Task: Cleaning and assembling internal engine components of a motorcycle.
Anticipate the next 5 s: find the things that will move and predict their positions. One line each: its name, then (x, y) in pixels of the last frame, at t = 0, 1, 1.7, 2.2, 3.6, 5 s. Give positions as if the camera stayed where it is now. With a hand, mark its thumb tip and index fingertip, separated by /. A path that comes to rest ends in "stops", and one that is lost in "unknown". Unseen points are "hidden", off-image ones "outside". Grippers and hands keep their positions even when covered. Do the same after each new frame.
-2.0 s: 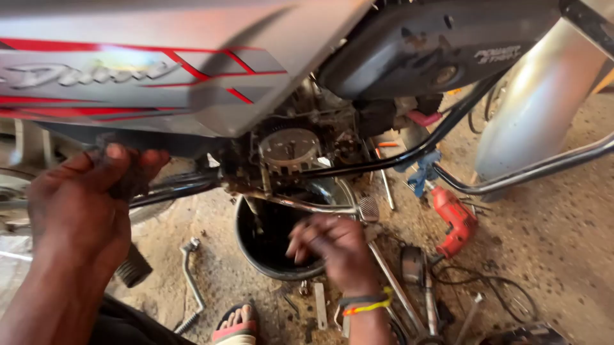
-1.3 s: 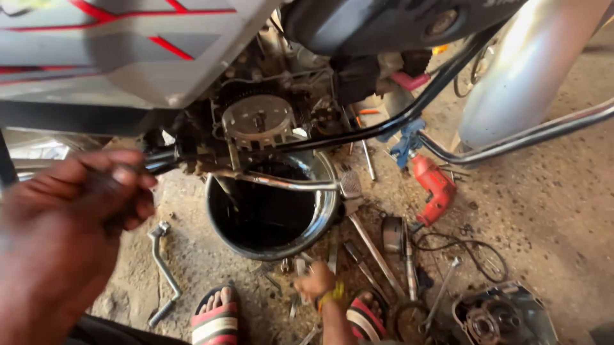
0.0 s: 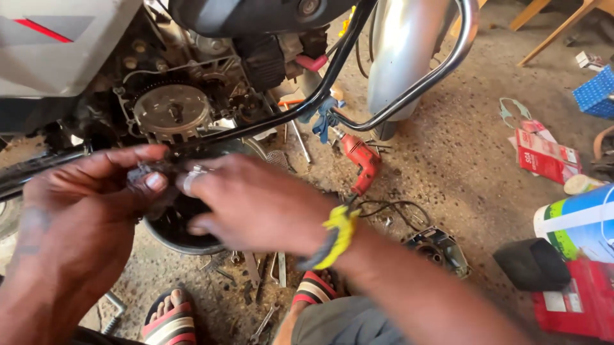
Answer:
curved metal clutch shield: hidden (355, 189) (309, 173) (210, 120) (207, 147) (154, 131)
small dark scrubbing rag: (153, 187) hidden hidden (268, 137) (201, 85) (182, 193)
left hand: (157, 180)/(159, 154) (266, 196)/(266, 200) (300, 172)/(296, 162) (172, 119)/(218, 109) (177, 126)/(218, 118) (113, 122)/(164, 109)
right hand: (195, 227)/(196, 199) (360, 204)/(363, 204) (320, 187)/(323, 188) (246, 168)/(242, 111) (217, 100)/(209, 87) (197, 189)/(182, 188)

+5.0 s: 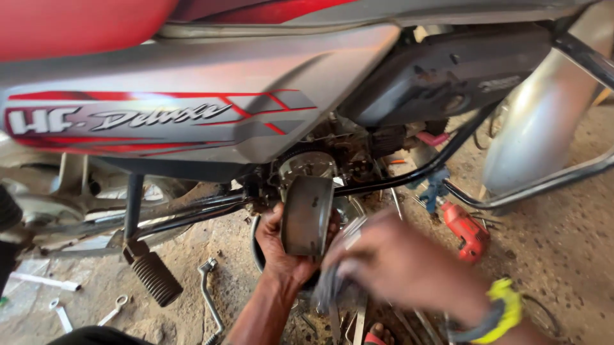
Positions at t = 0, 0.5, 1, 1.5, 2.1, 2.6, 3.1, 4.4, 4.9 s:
curved metal clutch shield: (308, 216) (312, 207) (314, 218) (314, 216) (333, 229) (302, 210) (352, 220) (325, 233) (327, 231)
small dark scrubbing rag: (332, 281) (304, 227) (318, 301) (303, 247) (347, 194) (373, 297) (363, 254) (371, 306) (336, 258)
left hand: (281, 205)/(315, 195) (291, 210)/(313, 204) (284, 207)/(319, 202) (289, 218)/(305, 224) (311, 218)/(331, 194) (276, 206)/(315, 192) (325, 216)/(350, 196) (292, 200)/(329, 207) (299, 204)/(347, 193)
right hand: (345, 280)/(332, 276) (320, 236)/(313, 225) (336, 298)/(319, 296) (323, 237)/(309, 231) (367, 208)/(356, 195) (390, 310)/(367, 311) (352, 247)/(363, 230) (385, 280)/(371, 287) (343, 265)/(332, 252)

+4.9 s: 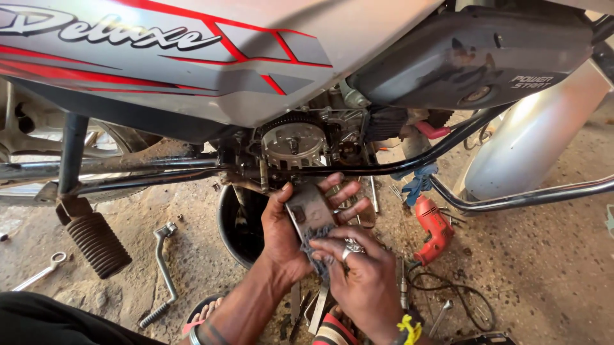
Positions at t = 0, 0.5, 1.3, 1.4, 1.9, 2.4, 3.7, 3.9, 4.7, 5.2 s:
curved metal clutch shield: (311, 217) (312, 214) (335, 254) (334, 255) (336, 267) (319, 236) (315, 204) (325, 213) (329, 204) (319, 192)
small dark scrubbing rag: (318, 247) (324, 224) (347, 229) (342, 225) (336, 219) (351, 244) (326, 246) (338, 202) (325, 227) (315, 213)
left hand: (283, 182)/(338, 176) (266, 184)/(342, 184) (302, 206)/(359, 243) (326, 221)/(358, 226) (316, 208)/(352, 193) (278, 170)/(314, 159) (297, 185)/(325, 177) (314, 190)/(339, 187) (297, 179)/(331, 180) (287, 175)/(321, 164)
right hand: (324, 255)/(314, 240) (334, 252)/(319, 239) (345, 219)/(342, 211) (345, 219)/(342, 207) (334, 222)/(336, 211) (351, 244)/(349, 226) (352, 257)/(332, 252) (344, 229)/(331, 214) (343, 240)/(325, 233) (324, 239)/(314, 226)

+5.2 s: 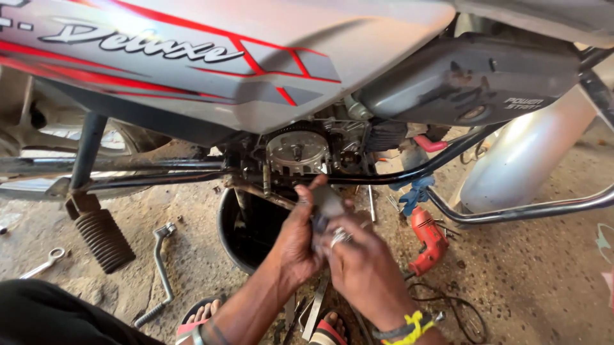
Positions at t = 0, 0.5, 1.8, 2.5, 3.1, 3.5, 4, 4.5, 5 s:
curved metal clutch shield: (326, 206) (326, 211) (355, 253) (352, 253) (335, 238) (349, 254) (326, 222) (335, 236) (332, 225)
small dark scrubbing rag: (321, 226) (333, 258) (353, 225) (379, 226) (362, 226) (354, 242) (336, 265) (338, 241) (333, 254)
left hand: (297, 187)/(329, 178) (289, 195)/(325, 173) (353, 271)/(375, 229) (345, 258)/(368, 224) (317, 237)/(352, 202) (335, 254)/(369, 218) (307, 192)/(329, 186) (313, 206)/(351, 193) (297, 203)/(349, 190)
right hand: (329, 252)/(319, 238) (337, 259)/(328, 247) (377, 228)/(366, 211) (402, 237)/(381, 215) (384, 243)/(371, 236) (384, 254)/(358, 228) (369, 287)/(340, 275) (370, 263)/(336, 237) (341, 261)/(335, 244)

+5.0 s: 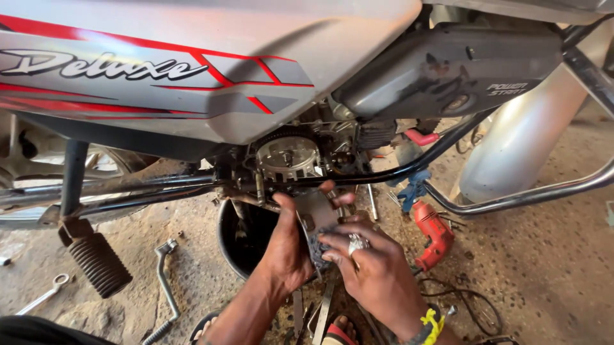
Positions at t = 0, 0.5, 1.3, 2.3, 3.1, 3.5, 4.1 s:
curved metal clutch shield: (316, 220) (337, 253) (325, 235) (322, 225) (298, 217) (335, 248) (325, 225)
small dark scrubbing rag: (320, 249) (331, 214) (351, 231) (344, 225) (334, 233) (327, 222) (351, 217)
left hand: (277, 202)/(331, 184) (299, 204)/(358, 223) (316, 215)/(346, 184) (315, 209)/(327, 184) (292, 216)/(310, 170) (318, 243)/(349, 204) (285, 197)/(336, 178)
right hand: (329, 256)/(321, 240) (348, 213)/(328, 202) (349, 224)/(342, 207) (350, 222)/(337, 208) (350, 244)/(337, 224) (351, 226)/(332, 204) (358, 222)/(344, 203)

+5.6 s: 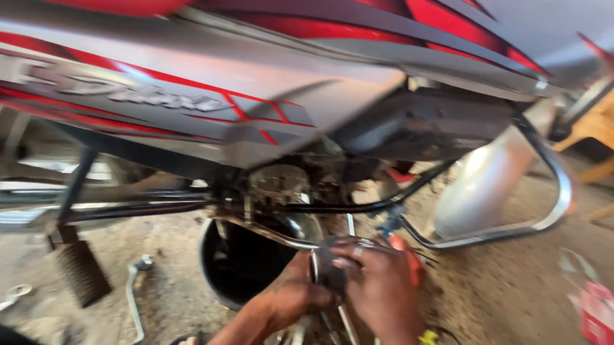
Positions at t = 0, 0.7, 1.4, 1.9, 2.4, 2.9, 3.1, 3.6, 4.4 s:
curved metal clutch shield: (328, 268) (313, 269) (299, 250) (298, 256) (295, 255) (300, 256) (298, 253) (296, 252) (316, 230)
small dark scrubbing rag: (331, 261) (316, 241) (295, 287) (314, 260) (334, 278) (318, 302) (326, 326) (325, 307) hidden
left hand: (330, 295)/(349, 263) (295, 274)/(344, 220) (295, 252)/(316, 212) (288, 251)/(305, 218) (280, 244)/(296, 212) (286, 247)/(299, 220) (281, 243)/(295, 213) (286, 224)/(292, 215) (260, 214)/(295, 213)
right hand: (347, 264)/(339, 249) (344, 266)/(322, 244) (321, 297)/(306, 290) (338, 281)/(317, 272) (355, 293)/(342, 282) (339, 314)/(323, 300) (341, 337)/(328, 336) (338, 301)/(322, 286) (345, 254)/(348, 244)

